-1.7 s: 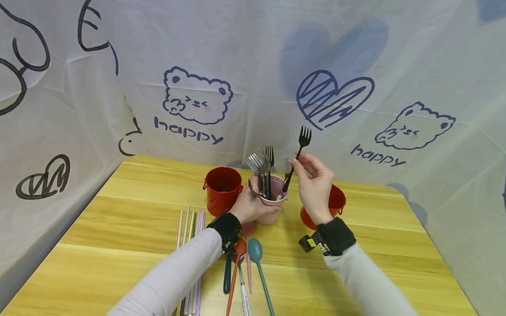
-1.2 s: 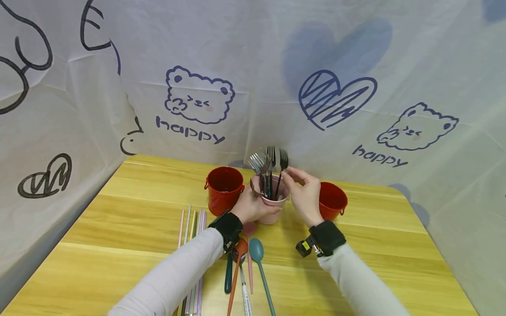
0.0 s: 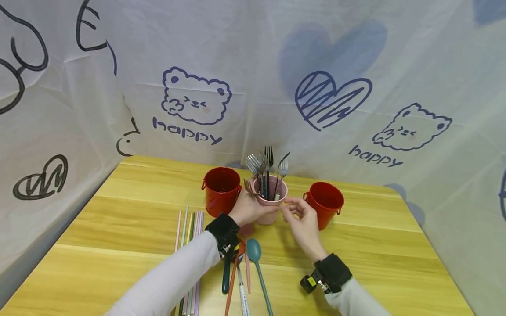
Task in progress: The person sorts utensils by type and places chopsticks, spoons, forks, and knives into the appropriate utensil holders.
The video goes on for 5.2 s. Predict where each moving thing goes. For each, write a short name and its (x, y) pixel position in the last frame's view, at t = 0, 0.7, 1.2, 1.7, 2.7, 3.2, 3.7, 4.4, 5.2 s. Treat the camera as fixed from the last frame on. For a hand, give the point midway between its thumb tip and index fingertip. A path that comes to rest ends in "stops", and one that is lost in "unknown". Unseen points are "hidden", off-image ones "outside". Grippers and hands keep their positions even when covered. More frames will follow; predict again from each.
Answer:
pale pink chopstick: (177, 245) (177, 245) (177, 245) (177, 245) (171, 263) (165, 263) (162, 242) (182, 175) (202, 138)
left hand: (270, 191) (239, 215) (194, 237) (177, 251) (175, 252) (174, 252) (168, 233) (184, 177) (207, 150)
right hand: (279, 202) (260, 211) (237, 205) (226, 190) (220, 180) stops

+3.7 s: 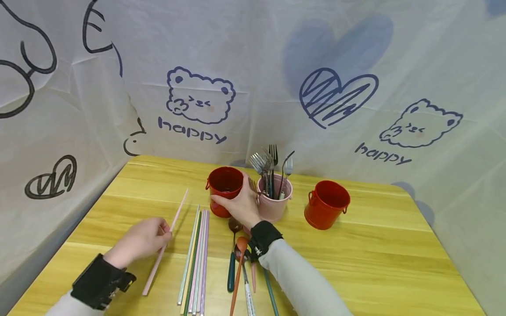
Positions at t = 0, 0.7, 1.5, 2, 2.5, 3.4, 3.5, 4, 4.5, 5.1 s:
pale pink chopstick: (167, 241) (186, 174) (206, 137) (215, 158) (219, 164) stops
left hand: (174, 232) (188, 176) (211, 148) (216, 167) (202, 184) (191, 235) (191, 238) (192, 242) (192, 244) (190, 246)

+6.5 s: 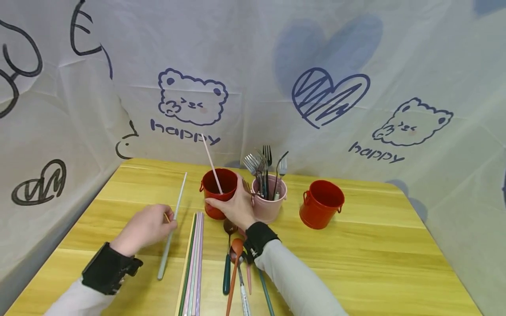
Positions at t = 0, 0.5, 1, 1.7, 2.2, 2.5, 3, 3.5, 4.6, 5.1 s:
pale blue chopstick: (174, 225) (183, 175) (191, 144) (206, 166) (214, 165) stops
yellow chopstick: (186, 264) (186, 264) (186, 264) (186, 264) (186, 264) (186, 264) (186, 264) (183, 265) (168, 259) (175, 215)
left hand: (177, 220) (185, 180) (195, 152) (204, 166) (194, 194) (191, 215) (192, 240) (189, 246) (178, 248) (180, 208)
right hand: (220, 184) (220, 184) (220, 184) (220, 183) (219, 184) (219, 184) (224, 194) (225, 201) (227, 195) (222, 185)

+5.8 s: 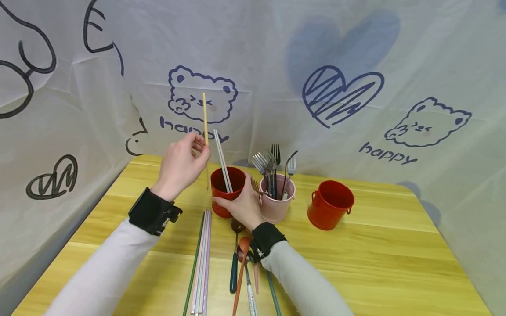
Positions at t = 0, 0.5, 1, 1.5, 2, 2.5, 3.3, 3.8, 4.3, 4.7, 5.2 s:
yellow chopstick: (206, 141) (210, 142) (222, 162) stops
dark green chopstick: (195, 265) (195, 265) (195, 265) (195, 265) (195, 265) (195, 265) (195, 265) (192, 265) (183, 265) (184, 257) (188, 241)
left hand: (208, 147) (212, 145) (213, 168) (210, 180) (204, 199) (198, 214) (200, 242) (199, 242) (195, 246) (194, 241) (195, 224)

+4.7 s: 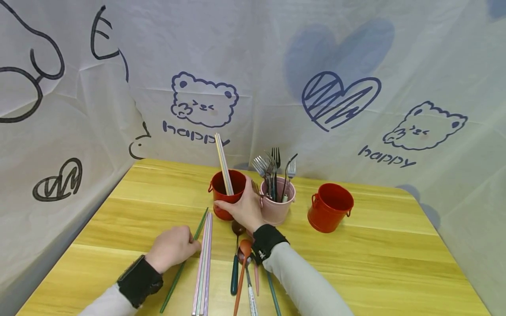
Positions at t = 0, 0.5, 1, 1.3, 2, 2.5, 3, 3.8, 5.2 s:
dark green chopstick: (186, 259) (189, 242) (193, 212) (195, 183) (198, 141) (213, 160) (221, 165) stops
lavender chopstick: (209, 264) (209, 264) (209, 264) (209, 264) (209, 264) (209, 264) (209, 264) (209, 264) (198, 263)
left hand: (196, 243) (196, 226) (195, 197) (198, 177) (202, 144) (215, 161) (209, 178) (199, 201) (204, 242)

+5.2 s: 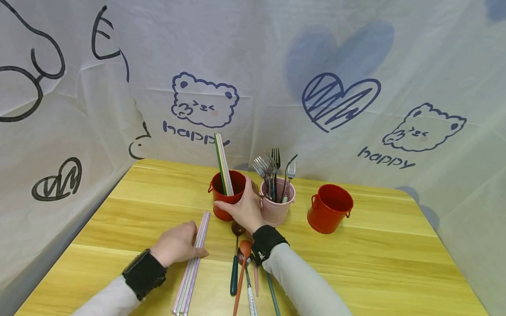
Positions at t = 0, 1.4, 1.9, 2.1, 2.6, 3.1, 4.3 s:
pink chopstick: (190, 262) (183, 248) (183, 230) (187, 215) (195, 165) (200, 144) (223, 165)
left hand: (203, 243) (195, 227) (194, 207) (196, 196) (199, 156) (203, 141) (206, 191)

